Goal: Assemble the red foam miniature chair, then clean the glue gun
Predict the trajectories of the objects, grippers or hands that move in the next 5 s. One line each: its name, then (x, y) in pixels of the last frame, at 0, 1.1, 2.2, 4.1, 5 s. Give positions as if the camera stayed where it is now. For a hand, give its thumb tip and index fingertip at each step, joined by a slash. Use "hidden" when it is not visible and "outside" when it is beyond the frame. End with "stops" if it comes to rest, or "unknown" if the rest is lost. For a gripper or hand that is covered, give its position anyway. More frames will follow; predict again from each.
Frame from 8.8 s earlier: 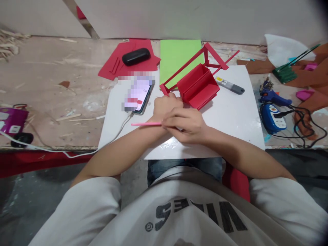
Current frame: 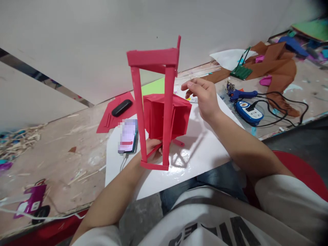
red foam craft model with frame: (161, 113) (150, 102) (145, 98) (171, 111) (169, 113)
left hand: (167, 140)/(163, 143) (159, 129)/(155, 134) (156, 123)/(154, 130) (162, 129)/(159, 132) (165, 132)/(158, 138)
right hand: (181, 79)/(184, 89) (176, 94)/(175, 96) (168, 104)/(169, 99) (181, 87)/(180, 76) (184, 89)/(184, 88)

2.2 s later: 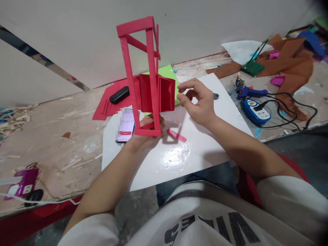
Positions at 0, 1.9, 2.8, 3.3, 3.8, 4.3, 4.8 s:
red foam craft model with frame: (150, 85) (175, 103) (174, 105) (174, 104) (176, 104) stops
left hand: (159, 115)/(156, 122) (164, 121)/(160, 124) (168, 124)/(160, 131) (168, 122)/(159, 129) (169, 123)/(162, 131) (168, 122)/(164, 127) (169, 123)/(165, 129)
right hand: (176, 94)/(175, 89) (190, 77)/(189, 64) (193, 79)/(192, 78) (194, 74)/(193, 79) unknown

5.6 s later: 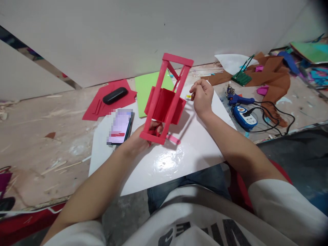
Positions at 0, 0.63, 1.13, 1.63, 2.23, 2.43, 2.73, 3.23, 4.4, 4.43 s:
red foam craft model with frame: (165, 103) (162, 101) (165, 104) (171, 107) (173, 108) (173, 108) (173, 107) (174, 108) (169, 106) (170, 106)
left hand: (162, 123)/(157, 130) (163, 126)/(158, 130) (163, 126)/(157, 132) (165, 126)/(160, 134) (168, 126)/(160, 134) (167, 125)/(160, 133) (166, 127)/(159, 132) (166, 128)/(160, 133) (163, 127)/(160, 136) (163, 127)/(160, 136)
right hand: (192, 80)/(193, 91) (181, 86)/(182, 89) (189, 74)/(190, 88) (175, 85)/(183, 90) (179, 86)/(184, 91) (179, 86)/(185, 87) (180, 83)/(185, 89) unknown

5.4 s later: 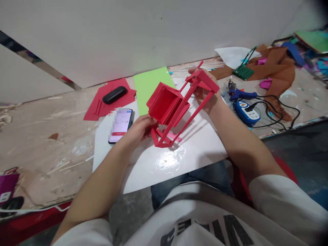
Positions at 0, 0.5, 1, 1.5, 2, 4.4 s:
red foam craft model with frame: (174, 106) (173, 115) (163, 116) (174, 136) (171, 144) (162, 159)
left hand: (157, 123)/(154, 123) (159, 129)/(157, 132) (145, 107)/(145, 109) (162, 115)/(161, 121) (168, 122)/(169, 122) unknown
right hand: (191, 65)/(190, 72) (184, 70)/(185, 78) (177, 72)/(185, 91) (163, 92)/(173, 102) (156, 104)/(168, 110) (162, 130)/(158, 121)

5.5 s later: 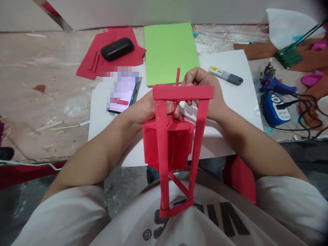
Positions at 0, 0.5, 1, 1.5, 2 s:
right hand: (185, 82)/(185, 88) (234, 73)/(182, 98) (247, 71)/(189, 108) (243, 65)/(182, 99) (236, 62)/(184, 103)

